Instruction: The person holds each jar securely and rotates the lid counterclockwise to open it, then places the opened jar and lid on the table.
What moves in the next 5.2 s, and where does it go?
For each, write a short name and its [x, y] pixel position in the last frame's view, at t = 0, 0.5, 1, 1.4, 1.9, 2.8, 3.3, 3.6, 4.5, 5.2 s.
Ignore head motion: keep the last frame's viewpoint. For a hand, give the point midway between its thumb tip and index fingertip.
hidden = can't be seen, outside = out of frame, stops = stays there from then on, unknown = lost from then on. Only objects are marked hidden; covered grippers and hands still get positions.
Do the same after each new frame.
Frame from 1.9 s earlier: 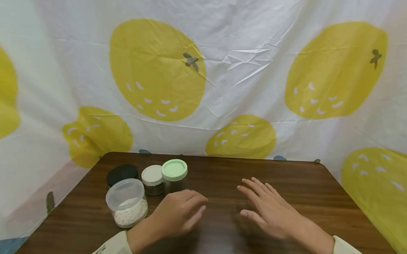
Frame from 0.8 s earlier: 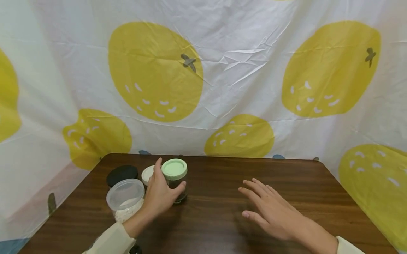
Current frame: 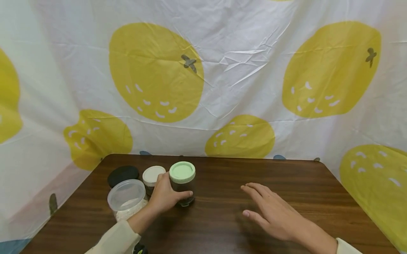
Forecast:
tall clear glass jar: [184, 188] [184, 188] [188, 191] [198, 197] [206, 204] [218, 210] [219, 210] [220, 211] [221, 215] [221, 217]
light green jar lid: [182, 171] [183, 171] [187, 174] [198, 178] [207, 185] [221, 189] [222, 188] [224, 190] [224, 193] [225, 196]
left hand: [182, 178] [185, 180] [188, 182] [198, 186] [208, 194] [219, 200] [222, 200] [223, 201] [225, 206] [224, 210]
right hand: [236, 193] [237, 187] [236, 186] [236, 184] [229, 176] [214, 177] [210, 183] [212, 184] [213, 188] [212, 192]

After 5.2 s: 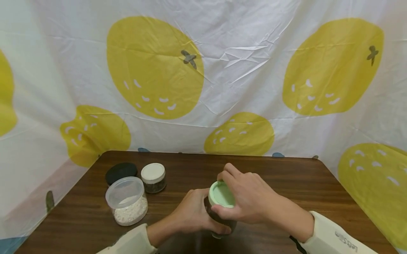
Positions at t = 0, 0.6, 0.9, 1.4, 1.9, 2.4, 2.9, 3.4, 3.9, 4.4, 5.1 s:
right hand: [212, 190] [212, 190] [214, 190] [213, 192] [214, 183] [212, 189] [212, 188] [215, 191] [214, 188] [215, 178] [213, 185]

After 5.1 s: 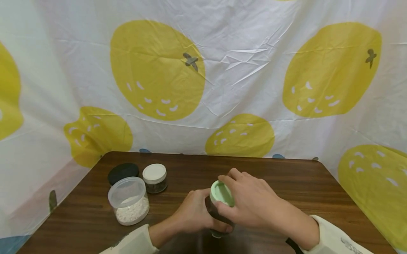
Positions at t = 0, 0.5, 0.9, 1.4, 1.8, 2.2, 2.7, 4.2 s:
right hand: [214, 185] [215, 188] [216, 190] [213, 173] [212, 180] [211, 182] [212, 185] [213, 181]

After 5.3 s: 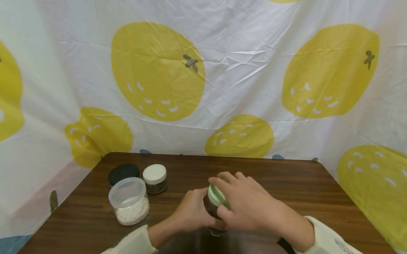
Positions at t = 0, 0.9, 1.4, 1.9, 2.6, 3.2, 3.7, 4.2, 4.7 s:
right hand: [210, 187] [204, 180] [211, 185] [210, 187] [214, 193] [216, 195] [214, 175] [215, 187] [212, 186]

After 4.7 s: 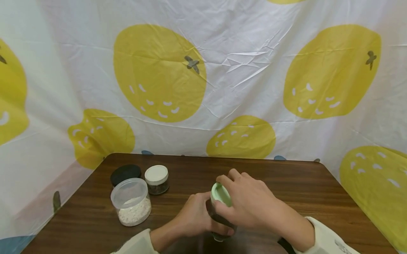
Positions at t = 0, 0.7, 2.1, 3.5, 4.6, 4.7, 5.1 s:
tall clear glass jar: [222, 217] [222, 218] [226, 213] [225, 210] [228, 203] [229, 199] [235, 185]
light green jar lid: [226, 195] [227, 197] [235, 185] [255, 209] [255, 219] stops
left hand: [225, 209] [227, 210] [227, 209] [224, 206] [227, 199] [228, 196] [233, 183]
right hand: [213, 186] [216, 196] [223, 182] [240, 200] [238, 202] [241, 193] [257, 176]

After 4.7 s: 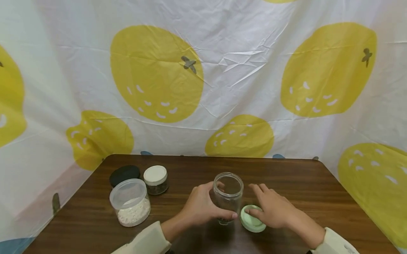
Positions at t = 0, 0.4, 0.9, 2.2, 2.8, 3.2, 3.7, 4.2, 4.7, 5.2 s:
tall clear glass jar: [228, 198] [234, 184] [239, 184] stops
left hand: [226, 195] [232, 182] [237, 182] [218, 186] [194, 187] [170, 188] [144, 186] [129, 192] [134, 199] [133, 198]
right hand: [240, 192] [255, 174] [256, 183] [245, 191] [233, 199] [234, 203] [235, 206] [237, 208] [237, 211] [238, 211]

